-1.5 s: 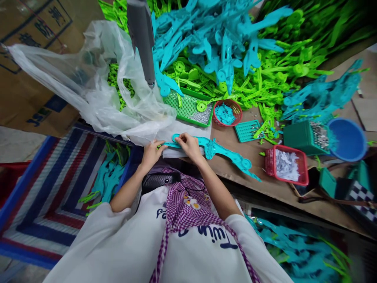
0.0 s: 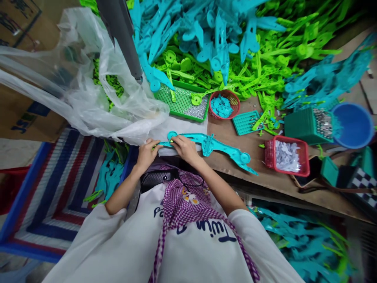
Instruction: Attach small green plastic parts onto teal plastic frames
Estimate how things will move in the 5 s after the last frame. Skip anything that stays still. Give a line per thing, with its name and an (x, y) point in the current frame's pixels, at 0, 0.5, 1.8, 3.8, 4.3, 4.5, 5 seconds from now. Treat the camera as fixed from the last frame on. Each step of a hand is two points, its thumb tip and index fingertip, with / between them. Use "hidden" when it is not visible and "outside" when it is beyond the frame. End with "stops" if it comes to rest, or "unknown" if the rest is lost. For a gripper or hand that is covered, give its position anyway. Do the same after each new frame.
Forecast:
teal plastic bow frame: (208, 145) (210, 144) (206, 141) (344, 66) hidden hidden hidden
handful of small green plastic parts: (154, 146) (160, 155) hidden (181, 143) (182, 146) stops
left hand: (162, 144)/(162, 142) (162, 143)/(168, 144) (235, 149)/(232, 149) (189, 141)/(190, 139) (188, 142)/(190, 141) (188, 142)/(190, 138) (187, 145)/(191, 138)
right hand: (170, 144)/(169, 142) (164, 167)/(161, 158) (253, 165)/(249, 164) (353, 69)/(338, 79) (292, 53)/(299, 52) (206, 47)/(228, 31) (233, 71)/(254, 53)

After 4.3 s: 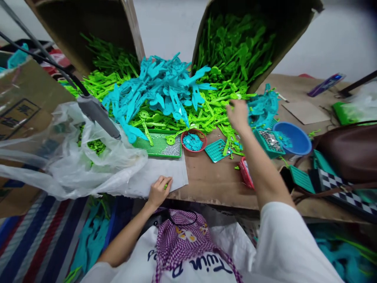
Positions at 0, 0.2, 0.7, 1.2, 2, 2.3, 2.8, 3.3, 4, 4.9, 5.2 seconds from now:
teal plastic bow frame: hidden hidden (199, 93) (171, 127) (189, 189) (189, 189) (190, 187) (190, 184) (190, 182) (188, 188) (188, 188)
handful of small green plastic parts: (166, 186) (166, 187) (167, 187) (149, 200) (154, 211) (156, 204) (148, 194) hidden hidden (172, 173) (177, 184)
left hand: (171, 181)/(173, 179) (170, 181)/(173, 177) (170, 185)/(173, 176) (154, 190)/(153, 192) (155, 199)/(155, 201) (154, 193)/(156, 198) (155, 189)/(153, 182) (157, 187)/(157, 188) (157, 187)/(157, 191) (170, 164)/(178, 159) (179, 172)/(182, 172)
right hand: (223, 106)/(228, 104) (168, 109)/(180, 98) (187, 124)/(197, 111) (187, 192)/(189, 172) (154, 205)/(153, 198) (156, 205)/(154, 195) (158, 172)/(157, 168) (156, 174)/(156, 175) (153, 177)/(154, 177) (177, 177)/(174, 172) (179, 180)/(177, 175)

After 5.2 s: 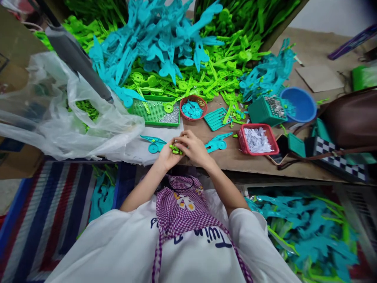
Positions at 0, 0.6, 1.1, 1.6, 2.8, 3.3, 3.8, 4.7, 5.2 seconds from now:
teal plastic bow frame: (188, 147) (196, 147) (193, 147) (193, 148) (201, 162) (243, 113) (298, 51) hidden hidden
handful of small green plastic parts: (175, 149) (183, 152) hidden hidden hidden (180, 143) (160, 154) hidden hidden
left hand: (177, 138)/(180, 137) (194, 143)/(194, 144) (205, 144)/(199, 145) (205, 145)/(197, 146) (215, 157)/(206, 159) (185, 134)/(185, 131) (166, 142)/(166, 144) unknown
right hand: (176, 143)/(174, 140) (217, 141)/(217, 142) (230, 136)/(228, 139) (225, 134)/(223, 136) (239, 143)/(236, 152) unknown

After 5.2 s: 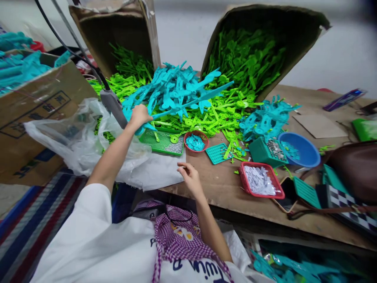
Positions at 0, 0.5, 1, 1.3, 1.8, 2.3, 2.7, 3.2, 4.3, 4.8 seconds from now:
teal plastic bow frame: (184, 105) (188, 143) (192, 143) (193, 142) (203, 176) (195, 179) (189, 179) (190, 179) (194, 180) (191, 176)
handful of small green plastic parts: hidden hidden hidden hidden hidden (157, 181) (154, 187) (143, 190) (145, 185) (143, 184)
left hand: (153, 121)/(147, 115) (147, 125)/(146, 118) (158, 153)/(162, 137) (156, 140)/(158, 128) (158, 143)/(160, 131) (159, 170)/(167, 168) (155, 176)/(163, 170) (153, 185)/(154, 183) (154, 183)/(153, 182) (152, 182)/(151, 180)
right hand: (180, 168)/(178, 164) (171, 137)/(173, 130) (172, 139)/(170, 130) (174, 138)/(171, 130) (197, 173)/(194, 163) (177, 178)/(173, 171) (157, 191)/(155, 186) (167, 177)/(167, 177) (158, 179)/(163, 182) (154, 167)/(156, 166)

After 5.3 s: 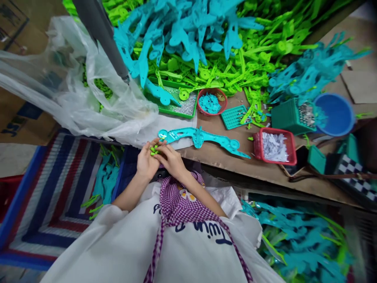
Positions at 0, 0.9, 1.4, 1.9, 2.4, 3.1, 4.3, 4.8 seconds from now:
teal plastic bow frame: (198, 138) (198, 138) (196, 135) (195, 134) (195, 134) (194, 134) (196, 129) (365, 77)
handful of small green plastic parts: (154, 149) (190, 143) hidden hidden hidden hidden hidden hidden
left hand: (149, 140)/(161, 142) (194, 133)/(201, 135) (231, 142)/(228, 136) (227, 143)/(224, 136) (228, 143)/(223, 136) (226, 144)/(225, 136) (236, 146)/(234, 137) unknown
right hand: (156, 156)/(154, 152) (209, 144)/(207, 142) (249, 147)/(245, 149) (245, 143)/(246, 154) (238, 144)/(238, 151) (232, 149)/(236, 152) (239, 160)/(246, 145) (311, 153)/(326, 152)

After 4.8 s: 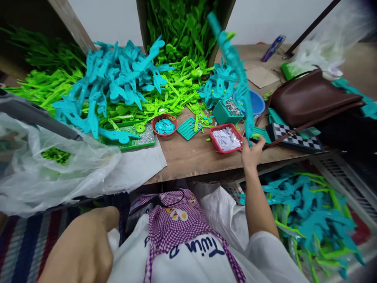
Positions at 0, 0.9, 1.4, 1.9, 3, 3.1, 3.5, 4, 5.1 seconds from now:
teal plastic bow frame: hidden (86, 108) (88, 115) (101, 118) (162, 165) (162, 165) (163, 164) (166, 163) (168, 163)
handful of small green plastic parts: hidden hidden hidden hidden (135, 192) (134, 192) (118, 195) (124, 188) (166, 157)
right hand: (244, 137)/(253, 132) (174, 143)/(173, 143) (125, 156)/(124, 156) (110, 147)/(115, 139) (136, 190)/(133, 188) (135, 190)/(133, 191) (136, 173)/(138, 172) (136, 176)/(136, 177) (163, 158)/(163, 153)

